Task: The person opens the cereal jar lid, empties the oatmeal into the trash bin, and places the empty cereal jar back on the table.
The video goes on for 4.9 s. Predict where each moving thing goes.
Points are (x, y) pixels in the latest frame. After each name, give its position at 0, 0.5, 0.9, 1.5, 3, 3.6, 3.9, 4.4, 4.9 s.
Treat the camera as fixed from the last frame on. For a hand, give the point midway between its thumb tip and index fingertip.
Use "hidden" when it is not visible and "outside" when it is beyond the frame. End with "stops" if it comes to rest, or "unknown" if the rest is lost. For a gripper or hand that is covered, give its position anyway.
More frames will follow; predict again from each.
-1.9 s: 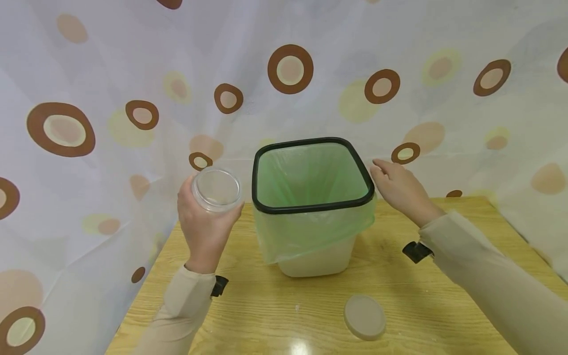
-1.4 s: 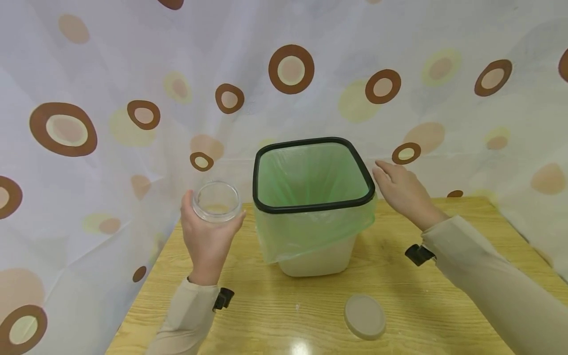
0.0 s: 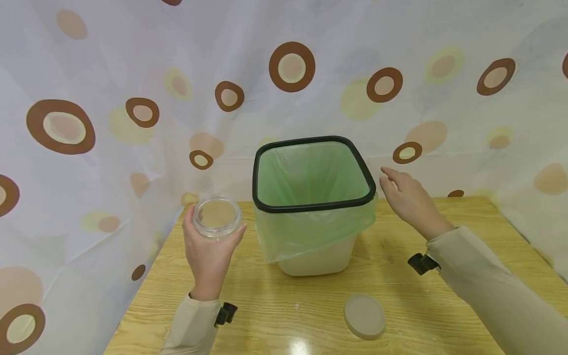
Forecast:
clear plastic jar: (217, 224) (219, 231) (222, 237) (223, 244) (230, 259) (234, 262) (235, 265) (239, 270) (244, 276)
left hand: (230, 215) (232, 223) (234, 228) (236, 235) (243, 249) (246, 252) (246, 254) (251, 260) (256, 265)
right hand: (383, 171) (383, 173) (384, 174) (385, 177) (388, 189) (390, 192) (390, 193) stops

